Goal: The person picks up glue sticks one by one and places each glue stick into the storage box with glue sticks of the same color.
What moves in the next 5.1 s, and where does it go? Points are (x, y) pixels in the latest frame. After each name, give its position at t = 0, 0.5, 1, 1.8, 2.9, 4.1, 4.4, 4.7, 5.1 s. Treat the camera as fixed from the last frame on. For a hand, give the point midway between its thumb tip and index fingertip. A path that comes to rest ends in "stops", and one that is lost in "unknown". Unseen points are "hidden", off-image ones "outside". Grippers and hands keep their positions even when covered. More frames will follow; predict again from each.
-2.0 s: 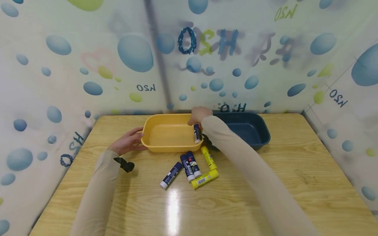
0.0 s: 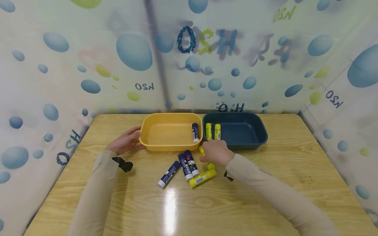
yellow glue stick: (206, 158) (206, 158) (206, 157) (207, 158) (212, 156) (226, 133) (228, 129) (231, 127) (231, 124)
right hand: (201, 159) (202, 161) (202, 162) (204, 161) (208, 158) (224, 136) (226, 133) (228, 130) (228, 127)

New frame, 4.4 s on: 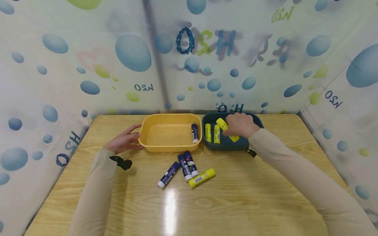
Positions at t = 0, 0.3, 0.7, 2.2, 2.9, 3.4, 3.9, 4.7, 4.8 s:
yellow glue stick: (227, 130) (230, 127) (231, 125) (228, 135) (221, 135) stops
right hand: (225, 133) (227, 131) (228, 128) (221, 133) (219, 137) (219, 131) (218, 129) (220, 134) (221, 135)

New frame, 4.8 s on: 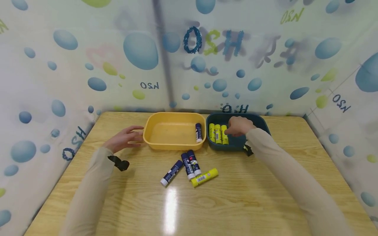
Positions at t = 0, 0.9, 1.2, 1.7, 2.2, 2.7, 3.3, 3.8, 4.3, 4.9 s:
dark blue glue stick: (172, 172) (172, 172) (172, 172) (172, 172) (172, 172) (172, 172) (172, 172) (172, 173) (172, 173) (171, 163)
left hand: (139, 131) (138, 145) (142, 148) (146, 154) (154, 158) (162, 163) (169, 170) (173, 173) (173, 172) (175, 161)
right hand: (225, 135) (246, 131) (254, 126) (264, 124) (265, 129) stops

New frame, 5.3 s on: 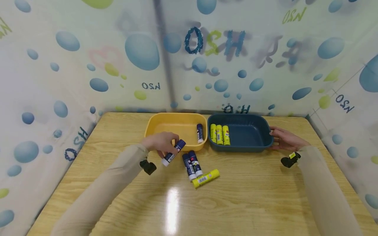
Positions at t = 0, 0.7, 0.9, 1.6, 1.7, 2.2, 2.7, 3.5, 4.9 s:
dark blue glue stick: (174, 152) (175, 137) (176, 133) (184, 129) (186, 128) (191, 131) (193, 133) stops
left hand: (176, 151) (177, 134) (176, 130) (184, 126) (186, 126) (189, 130) (192, 133) (193, 129) (201, 135)

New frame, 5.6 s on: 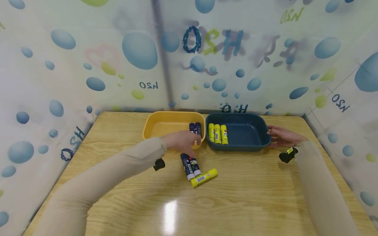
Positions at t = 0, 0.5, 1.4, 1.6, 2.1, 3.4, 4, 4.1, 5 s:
dark blue glue stick: (187, 167) (187, 167) (189, 167) (191, 167) (192, 166) (194, 166) (194, 166) (194, 166) (194, 157)
left hand: (195, 152) (187, 165) (185, 171) (187, 170) (189, 170) (192, 170) (193, 171) (193, 170) (192, 157)

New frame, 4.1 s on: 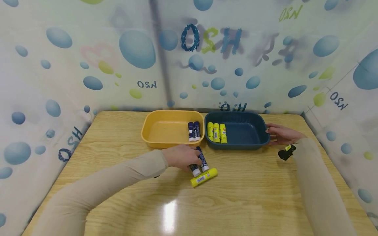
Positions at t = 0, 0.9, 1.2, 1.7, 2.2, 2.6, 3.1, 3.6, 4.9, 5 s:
dark blue glue stick: (193, 165) (193, 156) (191, 146) (187, 136) (185, 133) (185, 133) (187, 135) (186, 138) (183, 140) (183, 140)
left hand: (192, 170) (191, 157) (189, 147) (184, 137) (183, 132) (183, 131) (187, 134) (188, 136) stops

